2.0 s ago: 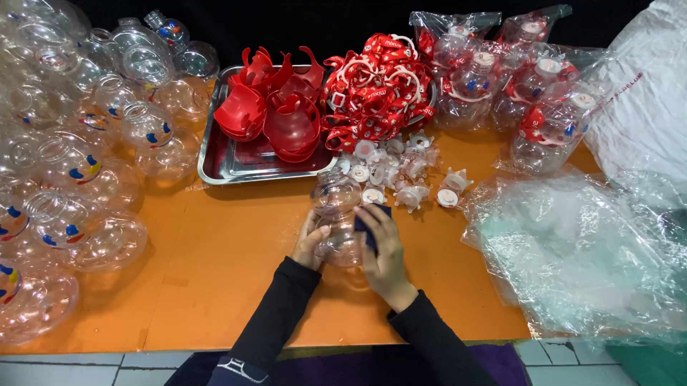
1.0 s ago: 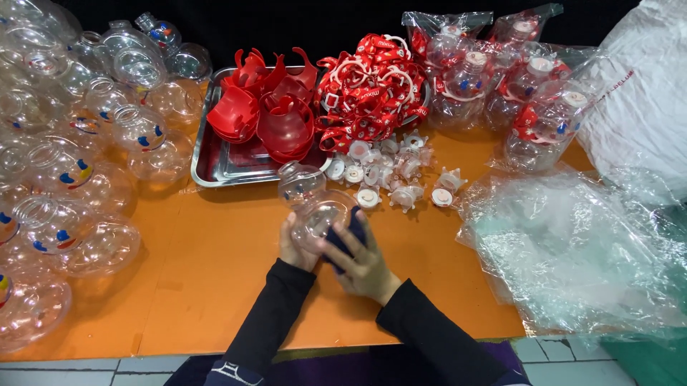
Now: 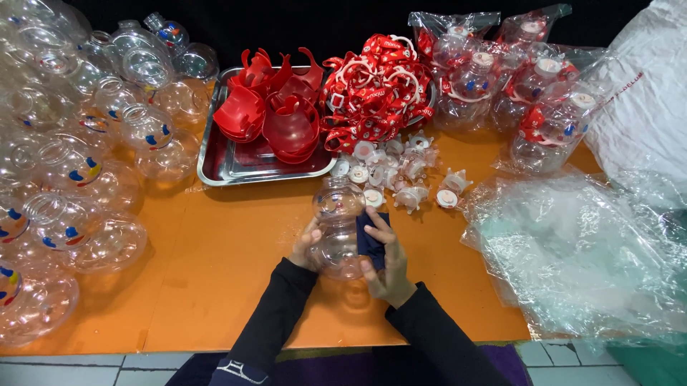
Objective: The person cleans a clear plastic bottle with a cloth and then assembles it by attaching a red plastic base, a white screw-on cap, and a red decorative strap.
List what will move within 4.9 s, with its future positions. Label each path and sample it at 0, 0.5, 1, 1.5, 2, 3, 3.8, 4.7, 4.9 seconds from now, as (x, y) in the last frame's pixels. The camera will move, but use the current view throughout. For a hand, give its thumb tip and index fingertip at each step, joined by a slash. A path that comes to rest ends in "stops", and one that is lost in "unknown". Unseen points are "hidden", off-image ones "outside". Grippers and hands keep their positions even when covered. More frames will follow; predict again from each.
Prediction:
clear plastic duck-face bottle: (340, 231) (341, 243) (349, 238) (345, 240) (348, 241) (344, 233) (284, 197) (327, 195) (326, 196)
dark blue cloth: (372, 238) (373, 232) (391, 225) (358, 213) (362, 217) (372, 214) (399, 203) stops
left hand: (320, 234)/(336, 207) (307, 233)/(335, 219) (327, 233)/(340, 211) (331, 247)/(346, 218) (328, 247)/(344, 218) (322, 237)/(336, 211) (315, 215)/(253, 197) (341, 230)/(302, 193) (318, 219)/(288, 184)
right hand: (362, 261)/(364, 223) (380, 221)/(359, 229) (409, 222)/(393, 217) (357, 231)/(345, 202) (383, 209)/(361, 201) (381, 206)/(370, 195) (417, 193)/(407, 188) (400, 207)/(400, 190) (399, 208)/(398, 190)

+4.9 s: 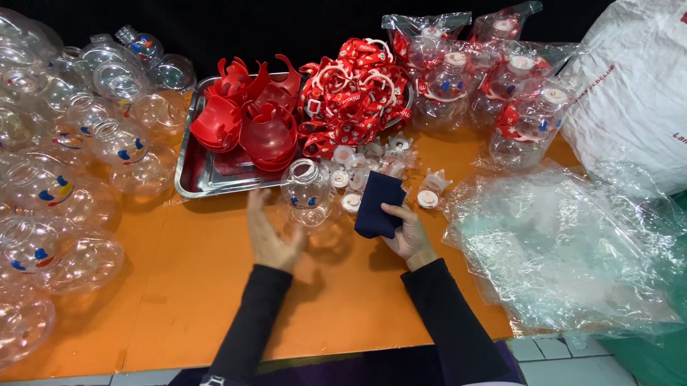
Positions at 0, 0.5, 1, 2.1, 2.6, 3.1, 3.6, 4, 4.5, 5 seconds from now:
dark blue cloth: (379, 205) (374, 207) (374, 208) (398, 218) (398, 241) (345, 282) (346, 275) (353, 266) (361, 266) (353, 278)
red pronged plastic base: (267, 136) (267, 136) (253, 132) (354, 291) (345, 277) (345, 267) (345, 266) (348, 267) (353, 262) (341, 265)
left hand: (299, 223)/(267, 190) (256, 173)/(254, 154) (245, 158)/(233, 142) (327, 303)/(330, 292) (345, 303)/(327, 275) (339, 292)/(321, 251) (330, 292)/(316, 252) (344, 297)/(321, 257) (336, 305)/(325, 257) (298, 277)/(317, 254)
right hand: (381, 208)/(380, 191) (375, 211)/(374, 190) (377, 212)/(375, 191) (399, 219)/(396, 208) (399, 243)/(402, 223) (336, 303)/(328, 278) (321, 300)/(324, 266) (319, 294)/(335, 252) (329, 291)/(344, 253) (339, 301)/(329, 279)

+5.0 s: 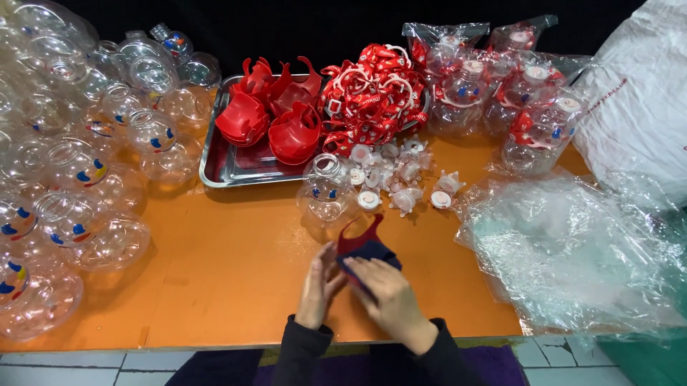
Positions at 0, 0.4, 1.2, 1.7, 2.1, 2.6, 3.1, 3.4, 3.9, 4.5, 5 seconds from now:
dark blue cloth: (368, 264) (344, 272) (343, 266) (345, 270) (347, 287) (333, 292) (334, 280) (357, 270) (344, 286) (371, 282) (366, 288)
red pronged plastic base: (359, 249) (332, 270) (335, 270) (335, 276) (335, 279) (336, 279) (337, 276) (329, 278) (341, 261) (335, 271) (336, 273)
left hand: (316, 261)/(333, 242) (295, 262)/(333, 249) (303, 257)/(326, 238) (301, 263)/(330, 241) (300, 265)/(317, 238) (296, 267)/(319, 241) (300, 261)/(323, 241) (298, 259)/(325, 242) (326, 277)/(321, 236) (304, 265)/(307, 237) (307, 266)/(309, 238)
right hand: (354, 286)/(346, 264) (324, 325)/(320, 270) (314, 314)/(320, 258) (315, 319)/(323, 266) (322, 342)/(322, 291) (320, 347)/(309, 302) (315, 328)/(311, 283) (354, 310)/(330, 282) (361, 300)/(337, 283) (364, 292)/(346, 276) (365, 298)/(344, 279)

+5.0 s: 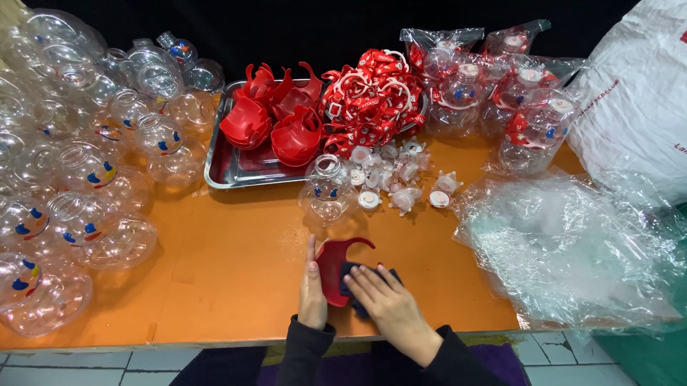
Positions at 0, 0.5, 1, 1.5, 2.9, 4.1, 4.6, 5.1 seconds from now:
dark blue cloth: (368, 286) (355, 296) (392, 255) (352, 282) (350, 298) (396, 284) (405, 251) (359, 266)
red pronged plastic base: (339, 271) (341, 272) (341, 273) (343, 273) (337, 267) (356, 262) (347, 253) (343, 255)
left hand: (311, 264)/(313, 237) (310, 262)/(311, 236) (312, 264)/(312, 237) (314, 263)/(321, 238) (301, 266)/(313, 239) (338, 274)/(345, 262) (345, 273)/(314, 245) (341, 273)/(321, 241)
right hand: (367, 296)/(347, 277) (363, 316)/(334, 290) (392, 272)/(369, 245) (361, 296)/(327, 278) (370, 309)/(333, 288) (385, 267)/(376, 256) (404, 247)/(403, 237) (365, 275)/(351, 253)

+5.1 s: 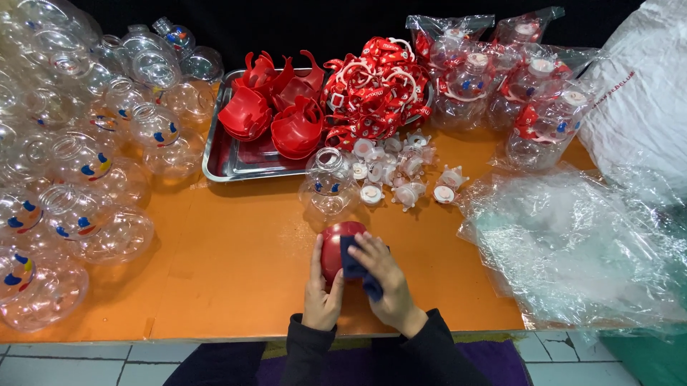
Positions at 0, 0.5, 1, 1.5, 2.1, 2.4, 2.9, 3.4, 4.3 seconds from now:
dark blue cloth: (361, 264) (346, 265) (331, 262) (330, 253) (341, 257) (339, 252) (339, 282) (339, 268) (363, 261)
red pronged plastic base: (345, 251) (342, 250) (338, 251) (337, 256) (335, 260) (332, 261) (337, 257) (325, 253) (348, 277)
left hand: (342, 270)/(321, 237) (345, 282)/(308, 238) (340, 281)/(302, 241) (337, 278)/(294, 240) (328, 281)/(307, 240) (320, 282)/(308, 240) (312, 275)/(306, 239) (304, 273)/(293, 238) (358, 305)/(351, 232)
right hand: (367, 272)/(352, 250) (341, 282)/(327, 263) (323, 275)/(308, 261) (310, 263)/(305, 256) (343, 269)/(330, 249) (347, 265)/(333, 242) (329, 304)/(314, 283) (334, 287)/(332, 257) (362, 263)/(354, 247)

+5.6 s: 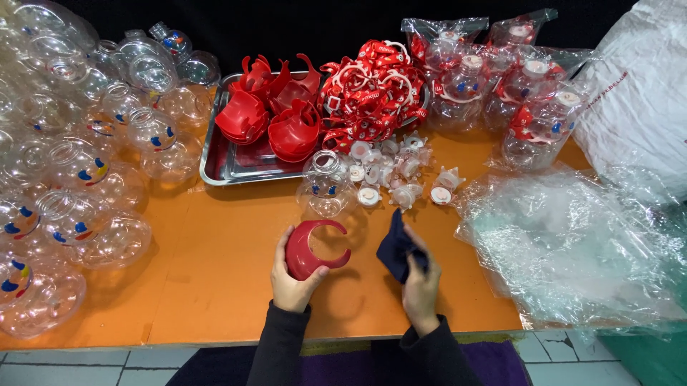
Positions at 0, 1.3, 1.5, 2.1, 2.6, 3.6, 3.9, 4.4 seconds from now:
dark blue cloth: (400, 249) (342, 286) (342, 279) (347, 239) (352, 241) (392, 230) (380, 244) (353, 252)
red pronged plastic base: (311, 250) (337, 248) (338, 246) (340, 265) (343, 267) (348, 266) (349, 262) (345, 270)
left hand: (326, 267)/(292, 228) (340, 276)/(310, 233) (339, 273)/(312, 231) (350, 288)/(314, 240) (352, 290)/(317, 240) (365, 298)/(320, 234) (370, 295)/(320, 237) (360, 295)/(314, 241)
right hand: (408, 252)/(407, 230) (340, 304)/(322, 289) (342, 294)/(322, 278) (341, 256)/(328, 236) (345, 269)/(331, 249) (408, 223)/(396, 225) (397, 253)/(387, 237) (344, 269)/(336, 249)

